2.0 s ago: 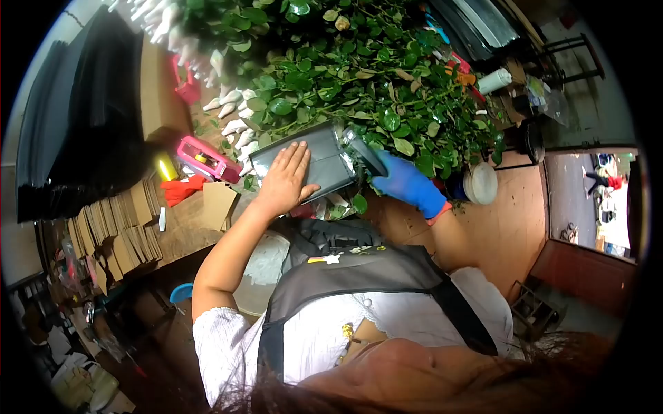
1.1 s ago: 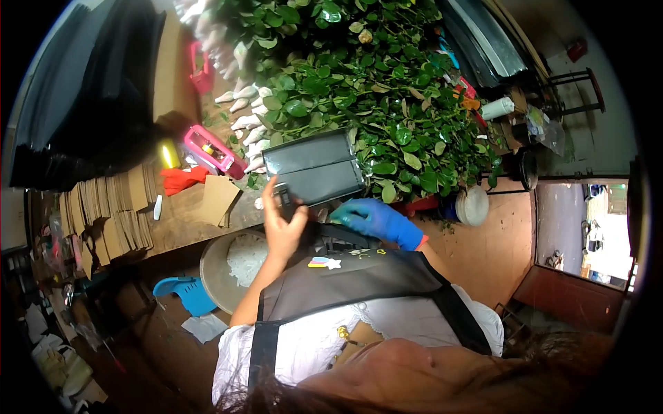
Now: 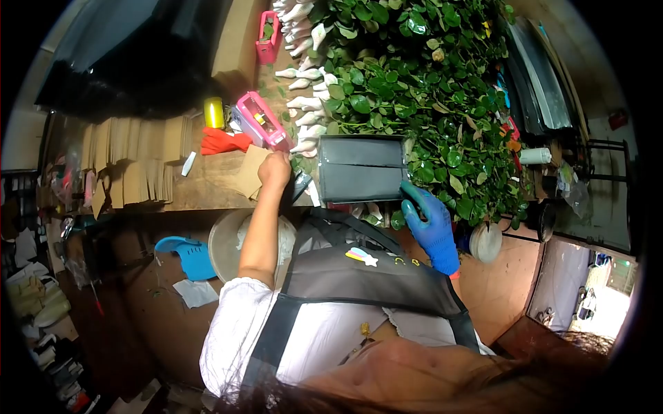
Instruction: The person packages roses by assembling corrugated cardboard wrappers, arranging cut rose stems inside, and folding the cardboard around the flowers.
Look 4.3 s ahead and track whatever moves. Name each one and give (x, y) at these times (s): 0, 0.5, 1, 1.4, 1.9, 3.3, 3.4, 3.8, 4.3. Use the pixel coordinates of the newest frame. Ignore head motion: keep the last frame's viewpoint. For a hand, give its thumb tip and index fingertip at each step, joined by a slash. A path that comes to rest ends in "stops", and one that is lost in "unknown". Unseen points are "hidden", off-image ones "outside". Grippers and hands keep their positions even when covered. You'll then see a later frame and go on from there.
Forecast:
rose bouquet in black wrapper: (365, 169) (368, 168) (363, 164) (365, 159) (374, 165) (400, 178) (404, 178) (380, 178) (365, 168)
left hand: (286, 152)/(280, 159) (344, 172)/(325, 179) (278, 136)/(282, 144) (280, 167)/(294, 168) (280, 141)/(291, 143) (332, 131)/(327, 140) (384, 135)/(377, 133) (406, 146)/(421, 126) (361, 137)/(359, 118)
right hand: (407, 207)/(406, 186) (400, 203)/(397, 183) (338, 197)/(330, 180) (318, 180)/(316, 186) (319, 187)/(317, 195) (394, 213)/(378, 210) (418, 212)/(399, 210) (404, 209)/(392, 214) (391, 222)/(389, 217)

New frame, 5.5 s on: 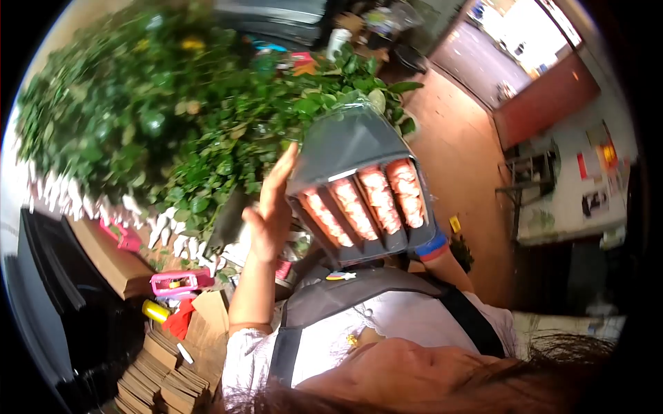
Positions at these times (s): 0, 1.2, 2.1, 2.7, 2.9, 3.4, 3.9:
rose bouquet in black wrapper: (354, 171) (492, 219) (428, 228) (426, 227) (426, 231) (436, 239) (438, 235)
left hand: (245, 218)/(292, 154) (497, 182)/(498, 191) (408, 232)/(406, 222) (423, 209)/(422, 203) (430, 225)/(425, 220) (436, 234)/(434, 230) (382, 209)/(373, 209)
right hand: (396, 200)/(391, 185) (496, 234)/(497, 223) (435, 231)/(434, 235) (406, 262)/(395, 259) (412, 256)/(408, 251) (414, 257)/(413, 251) (383, 292)/(376, 295)

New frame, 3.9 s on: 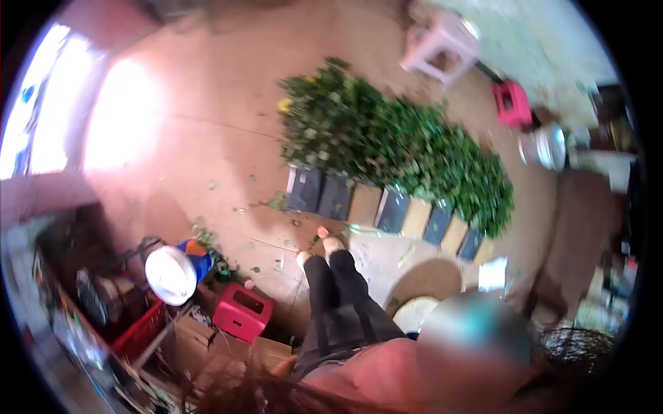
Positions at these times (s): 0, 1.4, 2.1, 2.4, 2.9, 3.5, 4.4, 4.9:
long brown corrugated cardboard sheet: hidden (257, 406) (287, 411) outside outside outside outside outside
left hand: (299, 342)/(300, 346) (435, 369)/(438, 365) outside/(315, 406) outside outside outside outside outside
right hand: (399, 326)/(401, 325) (267, 409)/(263, 394) (251, 404)/(256, 392) (242, 412)/(222, 403) outside outside outside outside

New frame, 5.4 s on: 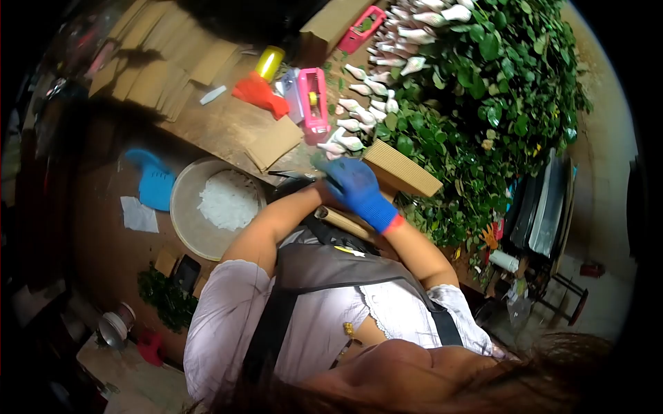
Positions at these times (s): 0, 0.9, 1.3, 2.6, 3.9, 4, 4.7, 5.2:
long brown corrugated cardboard sheet: (383, 191) (374, 202) (378, 200) (382, 198) (378, 193) (377, 194) (386, 197) (382, 190)
small brown cardboard square: (301, 159) (355, 194) (360, 191) hidden hidden hidden hidden hidden
pink rose with leafy stem: hidden hidden (453, 171) (412, 233) (403, 233) stops
pink rose with leafy stem: hidden hidden hidden hidden (458, 187) (481, 194) (399, 223) (399, 223)
white foam bud sleeve: hidden hidden hidden hidden (385, 125) (409, 122) (356, 201) hidden
left hand: (349, 198)/(366, 185) (350, 200)/(354, 194) (350, 201)/(357, 196) (352, 215)/(366, 183) (346, 213)/(349, 204) (348, 212)/(352, 204) (354, 210)/(360, 198) (353, 203)/(358, 198)
right hand: (327, 178)/(323, 168) (406, 193)/(401, 187) (452, 173)/(452, 170) (422, 237)/(417, 230) (465, 201)/(468, 189) (488, 213)/(493, 201) (437, 200)/(437, 191) (445, 161)/(449, 154)

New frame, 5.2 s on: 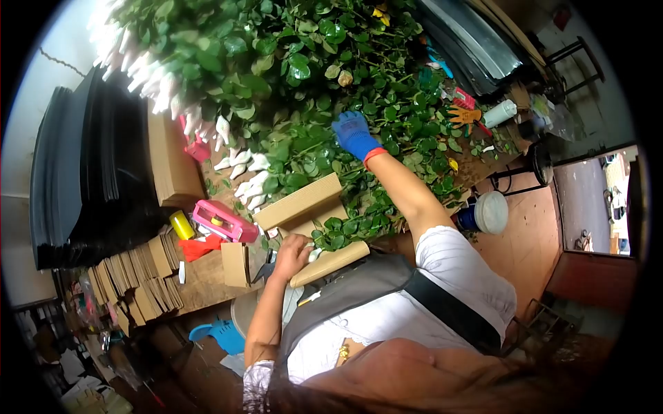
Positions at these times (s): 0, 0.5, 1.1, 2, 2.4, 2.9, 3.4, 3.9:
pink rose with leafy stem: (342, 122) (353, 116) (374, 208) (365, 215) (365, 215) (365, 215) hidden hidden
pink rose with leafy stem: hidden hidden hidden (352, 125) (346, 142) (343, 125) (373, 200) (369, 215)
white foam bud sleeve: hidden (241, 130) (301, 237) (306, 235) hidden hidden hidden hidden
left hand: (310, 249)/(309, 242) (310, 248)/(309, 244) (310, 245)/(293, 224) (306, 242)/(303, 233) (307, 238)/(302, 233) (308, 238)/(305, 233) (305, 239)/(292, 224) (308, 237)/(297, 226)
right hand: (336, 134)/(333, 125) (358, 120)/(353, 112) (385, 209)/(381, 205) (353, 125)/(350, 121) (345, 147)/(348, 138) (350, 129)/(345, 120) (377, 202)/(372, 197) (352, 156)/(351, 145)

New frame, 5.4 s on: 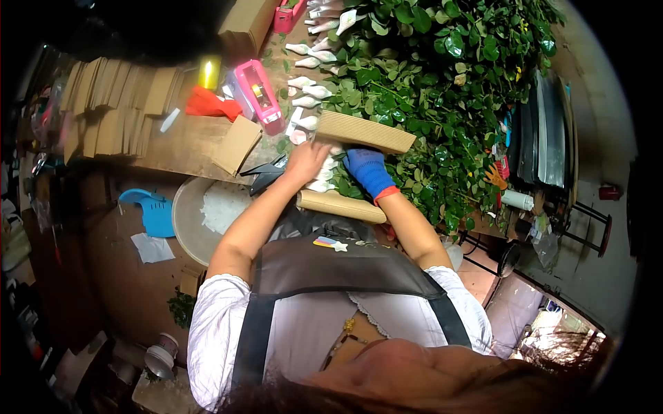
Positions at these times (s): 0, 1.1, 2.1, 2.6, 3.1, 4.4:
white foam bud sleeve: (321, 186) (321, 186) (321, 186) (317, 184) (244, 200) hidden
white foam bud sleeve: (323, 175) (323, 175) (273, 170) hidden hidden hidden
left hand: (329, 152)/(323, 151) (287, 152)/(282, 158) (285, 172)/(278, 174) (313, 188)/(308, 182) (251, 208)/(241, 209) (323, 178)/(315, 168)
right hand: (346, 155)/(347, 143) (344, 165)/(349, 155) (345, 173)/(353, 156) (337, 189)/(340, 186) (342, 172)/(346, 165) (341, 172)/(347, 168)

